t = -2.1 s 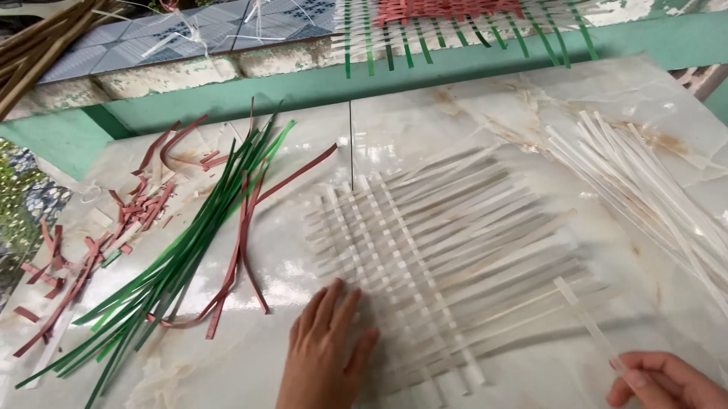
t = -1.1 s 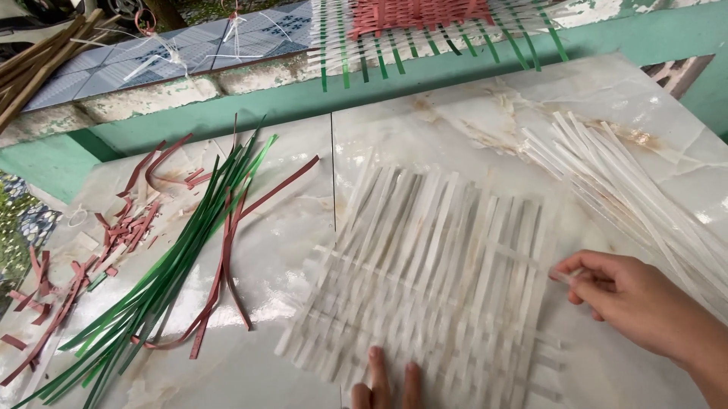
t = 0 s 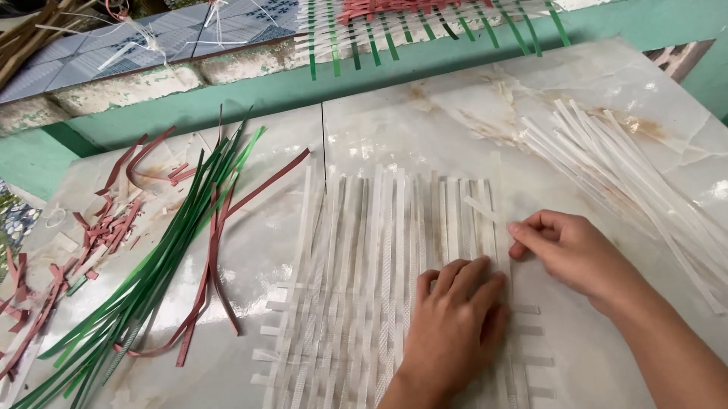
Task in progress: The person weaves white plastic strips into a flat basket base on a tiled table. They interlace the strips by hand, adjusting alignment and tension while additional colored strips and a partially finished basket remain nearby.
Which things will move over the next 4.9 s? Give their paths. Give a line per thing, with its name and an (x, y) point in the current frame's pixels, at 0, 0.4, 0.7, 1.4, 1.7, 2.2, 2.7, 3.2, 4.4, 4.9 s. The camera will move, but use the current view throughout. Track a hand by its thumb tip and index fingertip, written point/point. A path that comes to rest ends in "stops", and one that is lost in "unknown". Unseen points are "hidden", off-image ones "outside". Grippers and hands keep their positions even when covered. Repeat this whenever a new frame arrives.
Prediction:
single white plastic strip: (508, 226) (522, 235) (530, 258) (527, 256) (520, 255) (512, 250) stops
left hand: (497, 305)/(499, 288) (497, 305)/(494, 289) (498, 305)/(496, 291) (498, 306)/(499, 286) (476, 305)/(500, 280) (478, 304)/(494, 284) (475, 305)/(479, 275) (476, 304)/(476, 264) (458, 292)/(442, 240) (468, 288)/(441, 237)
right hand: (510, 225)/(514, 248) (529, 228)/(529, 260) (538, 254)/(555, 291) (535, 250)/(528, 266) (527, 256)/(533, 274) (517, 247)/(516, 264) (523, 250)/(523, 273) (515, 255)/(519, 275) (530, 265)/(510, 262) (532, 260)/(508, 255)

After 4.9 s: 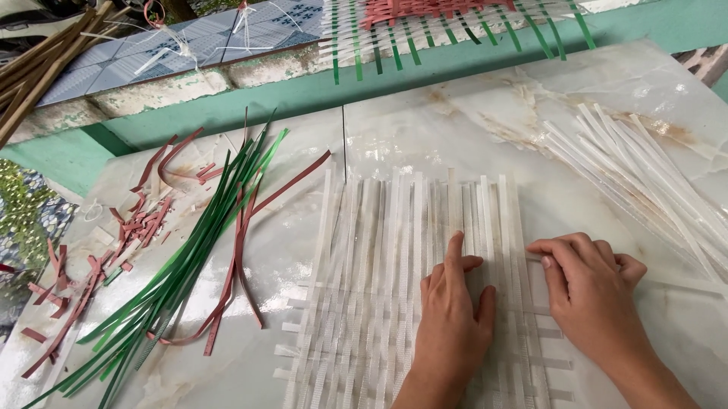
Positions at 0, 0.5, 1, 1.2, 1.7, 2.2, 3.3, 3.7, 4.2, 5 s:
left hand: (487, 289)/(461, 238) (491, 287)/(490, 250) (481, 287)/(482, 251) (485, 288)/(478, 251) (486, 287)/(478, 255) (491, 288)/(478, 259) (468, 296)/(485, 273) (470, 295)/(473, 255) (472, 295)/(482, 277) (459, 278)/(468, 245)
right hand: (552, 264)/(527, 258) (552, 264)/(529, 254) (556, 264)/(531, 251) (557, 262)/(533, 250) (552, 265)/(528, 254) (550, 263)/(532, 257) (533, 253)/(527, 252) (533, 249)/(524, 250) (525, 253)/(532, 239) (541, 261)/(525, 245)

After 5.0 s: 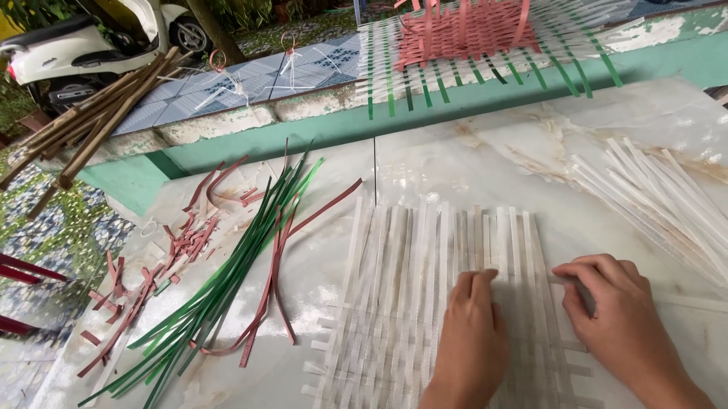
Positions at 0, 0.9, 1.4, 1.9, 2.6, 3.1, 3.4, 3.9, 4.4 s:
woven white strip basket base: (435, 318) (431, 317) (429, 318) (429, 319) (428, 322) (421, 321) stops
left hand: (486, 307)/(496, 274) (485, 292)/(487, 294) (489, 292)/(488, 289) (488, 293)/(489, 266) (488, 292)/(475, 247) (474, 284)/(464, 238) (476, 285)/(467, 241) (476, 286)/(464, 247) (475, 286)/(464, 250)

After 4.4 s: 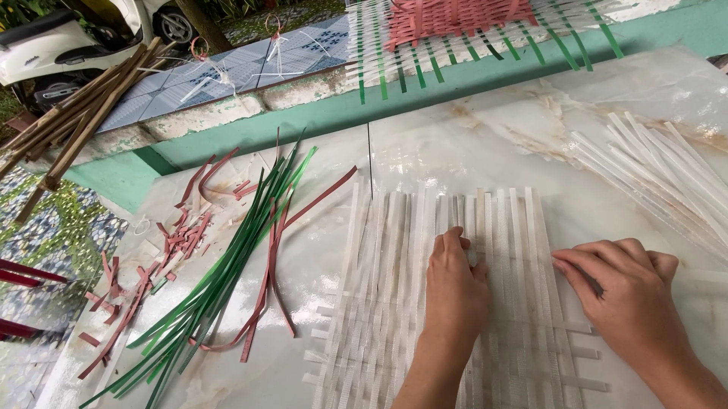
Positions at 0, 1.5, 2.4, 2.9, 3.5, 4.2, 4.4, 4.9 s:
woven white strip basket base: (421, 309) (445, 305) (446, 316) (446, 314) (455, 306) (457, 307) (456, 308) (451, 311)
left hand: (472, 270)/(461, 234) (451, 204)/(457, 200) (438, 250)/(453, 218) (435, 227)/(446, 207) (455, 234)/(454, 202) (433, 220)/(438, 203) (435, 217)/(435, 207) (453, 217)/(458, 218)
right hand: (561, 274)/(556, 261) (560, 273)/(552, 265) (558, 276)/(550, 265) (562, 277)/(546, 272) (575, 265)/(557, 258) (580, 263)/(556, 251) (573, 264)/(553, 254) (571, 264)/(553, 256)

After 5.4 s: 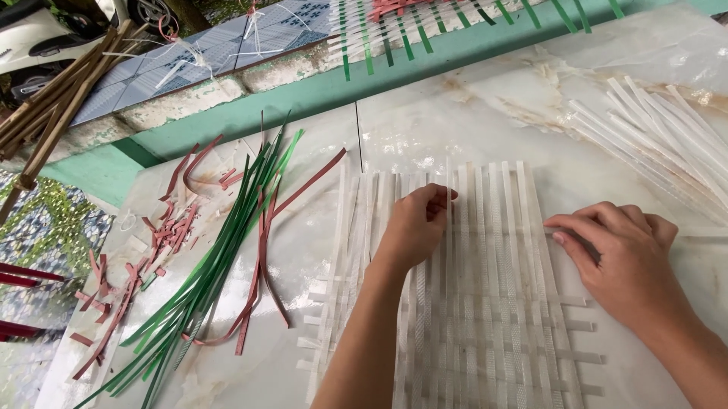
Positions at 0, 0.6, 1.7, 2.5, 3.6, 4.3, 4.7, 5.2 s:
left hand: (441, 208)/(455, 199) (436, 209)/(447, 191) (417, 222)/(432, 215) (431, 232)/(431, 219) (422, 245)/(420, 229) (425, 244)/(415, 225) (398, 241)/(402, 215) (407, 239)/(402, 222)
right hand: (559, 241)/(548, 231) (567, 241)/(553, 232) (568, 239)/(556, 226) (563, 239)/(551, 232) (569, 243)/(547, 233) (573, 243)/(563, 228) (569, 232)/(558, 227) (566, 231)/(560, 221)

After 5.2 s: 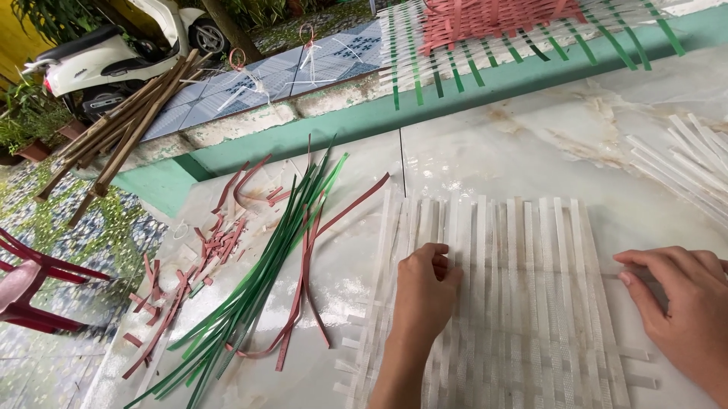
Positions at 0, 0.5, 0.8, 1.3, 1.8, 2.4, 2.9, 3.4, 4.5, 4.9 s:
left hand: (454, 269)/(448, 250) (447, 270)/(449, 251) (440, 267)/(444, 245) (438, 275)/(436, 251) (442, 276)/(433, 252) (434, 274)/(435, 258) (433, 277)/(433, 261) (429, 280)/(433, 259) (420, 270)/(427, 250) (418, 269)/(424, 250)

